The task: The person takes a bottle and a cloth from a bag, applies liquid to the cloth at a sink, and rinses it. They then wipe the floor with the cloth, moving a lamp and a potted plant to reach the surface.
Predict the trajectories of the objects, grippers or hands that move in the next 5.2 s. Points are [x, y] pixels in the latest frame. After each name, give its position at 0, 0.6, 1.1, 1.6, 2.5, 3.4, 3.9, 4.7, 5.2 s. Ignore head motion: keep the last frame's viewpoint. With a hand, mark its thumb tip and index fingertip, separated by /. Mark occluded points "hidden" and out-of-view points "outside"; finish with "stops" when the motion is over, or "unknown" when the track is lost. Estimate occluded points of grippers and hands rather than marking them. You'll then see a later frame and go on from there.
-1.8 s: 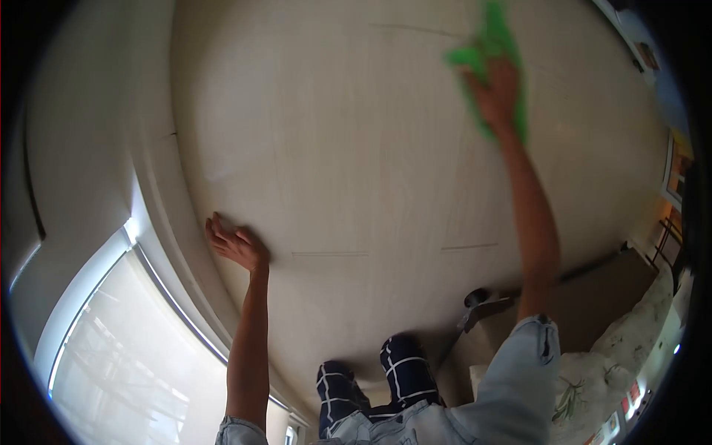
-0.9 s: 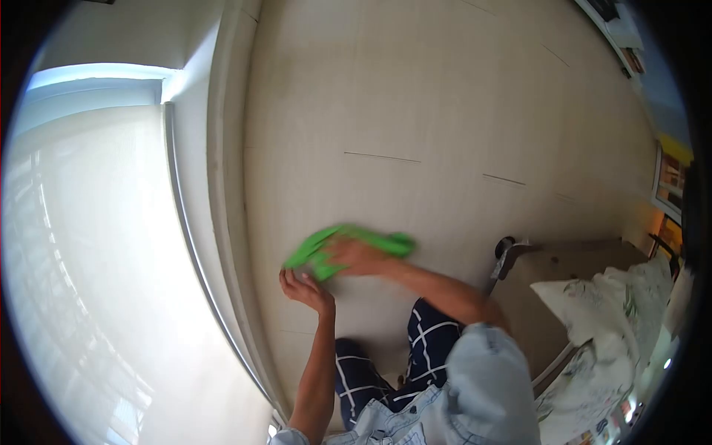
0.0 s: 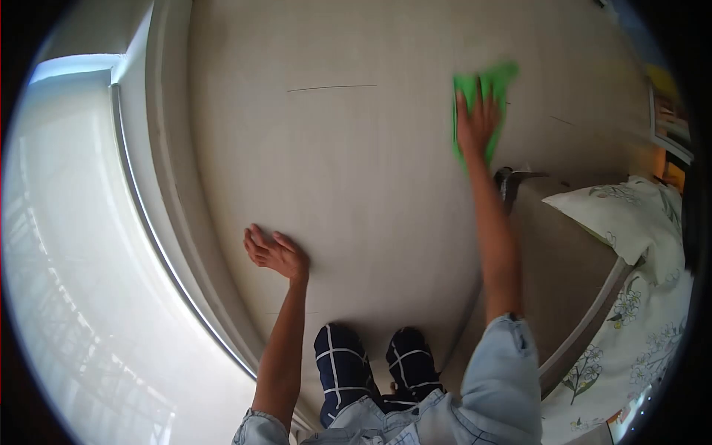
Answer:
green cloth: [481, 106] [283, 82] [320, 272] [418, 301] [399, 200] [283, 333] [410, 314] [353, 294] hidden
white roller blind: hidden hidden hidden hidden hidden outside outside [257, 417] [217, 392]
left hand: [275, 232]/[251, 226] [270, 238]/[246, 233] [299, 314]/[279, 311] [310, 282]/[286, 279] [312, 281]/[288, 278] [289, 397]/[287, 395] [287, 382]/[286, 379] [298, 378]/[288, 380] unknown
right hand: [448, 108]/[463, 90] [239, 102]/[251, 56] [314, 285]/[298, 276] [394, 296]/[416, 273] [367, 194]/[399, 178] [278, 344]/[270, 337] [397, 308]/[414, 303] [352, 297]/[341, 295] unknown

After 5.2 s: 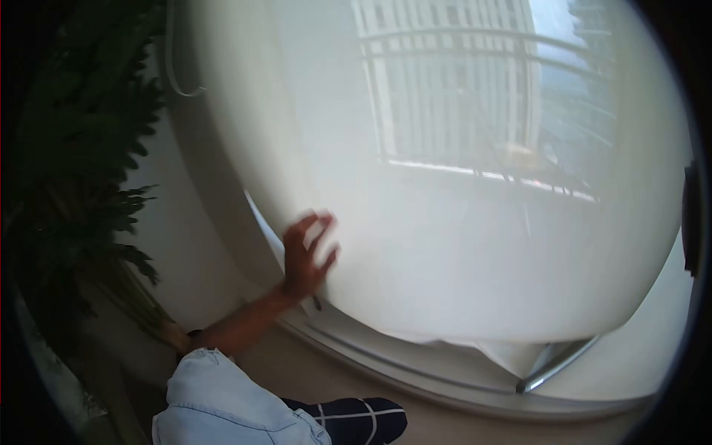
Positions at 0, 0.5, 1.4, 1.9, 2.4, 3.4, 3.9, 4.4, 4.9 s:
green cloth: hidden hidden hidden [528, 432] [492, 420] [486, 401] outside outside [459, 413]
white roller blind: [445, 178] [445, 178] [470, 250] [480, 289] stops

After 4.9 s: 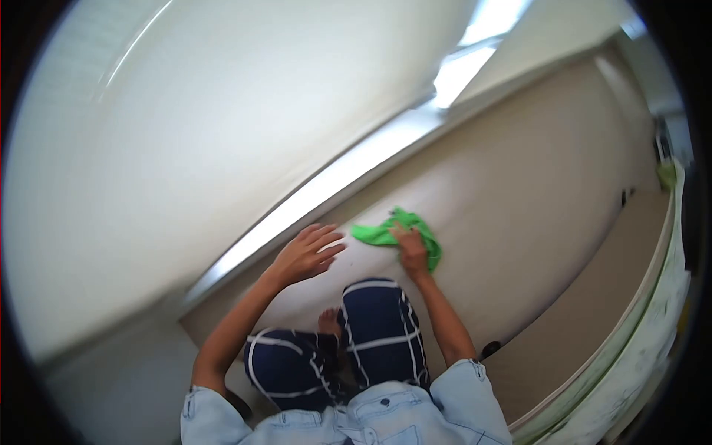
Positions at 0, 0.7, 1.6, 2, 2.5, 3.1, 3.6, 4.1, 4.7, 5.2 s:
green cloth: [400, 235] [429, 180] [239, 302] [265, 283] [287, 354] [320, 351] [321, 371] [291, 358] [315, 363] [296, 307]
leafy plant in white pot: [236, 400] [236, 400] [236, 400] [235, 363] [255, 363] [255, 366] [261, 362] [253, 373] [247, 364] [249, 367]
left hand: [329, 258]/[344, 242] [323, 370]/[320, 370] [282, 378]/[289, 382] [257, 370]/[266, 368] [257, 370]/[266, 370] [255, 370]/[263, 371] [256, 371]/[264, 372] [255, 375]/[263, 375] [258, 376]/[267, 377] [269, 378]/[277, 381]
right hand: [406, 241]/[399, 225] [416, 187]/[421, 170] [247, 303]/[238, 307] [279, 284]/[268, 287] [293, 364]/[286, 363] [340, 363]/[331, 368] [337, 378]/[334, 380] [297, 373]/[288, 368] [330, 371]/[325, 374] [311, 317]/[300, 316]

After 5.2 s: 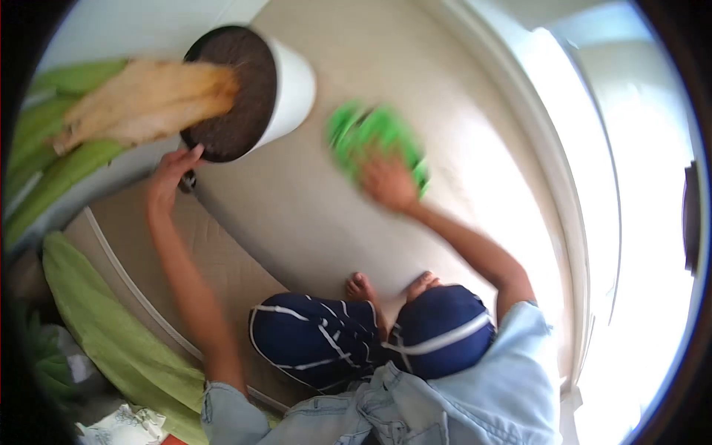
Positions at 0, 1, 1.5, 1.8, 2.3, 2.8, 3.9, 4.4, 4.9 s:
green cloth: [375, 145] [538, 124] [582, 302] [565, 294] [524, 206] [527, 288] [539, 178] [483, 406] outside
leafy plant in white pot: [200, 95] outside stops
left hand: [198, 149]/[198, 159] [553, 224]/[563, 185] [544, 207]/[574, 178] [553, 199]/[587, 180] [534, 133]/[561, 127] [552, 116]/[579, 115] [553, 115]/[578, 115] [553, 217]/[581, 212] unknown
right hand: [365, 180]/[357, 155] [533, 115]/[534, 91] [597, 285]/[603, 282] [579, 291]/[579, 290] [528, 188]/[535, 191] [541, 273]/[537, 287] [542, 156]/[553, 160] [493, 397]/[497, 397] outside

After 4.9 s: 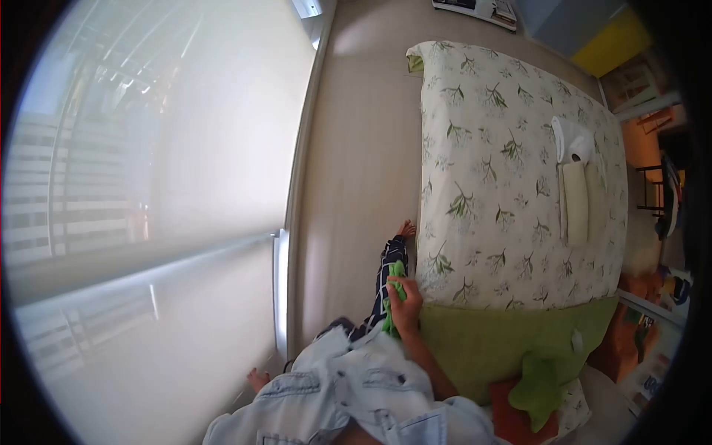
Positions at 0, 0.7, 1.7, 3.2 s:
green cloth: [395, 291] [406, 50] [361, 83] [569, 26]
left hand: [271, 367]/[258, 359] [264, 93]/[267, 94] [323, 37]/[313, 39] outside
right hand: [390, 286]/[393, 280] [398, 38]/[400, 41] [358, 87]/[361, 80] [574, 29]/[576, 33]

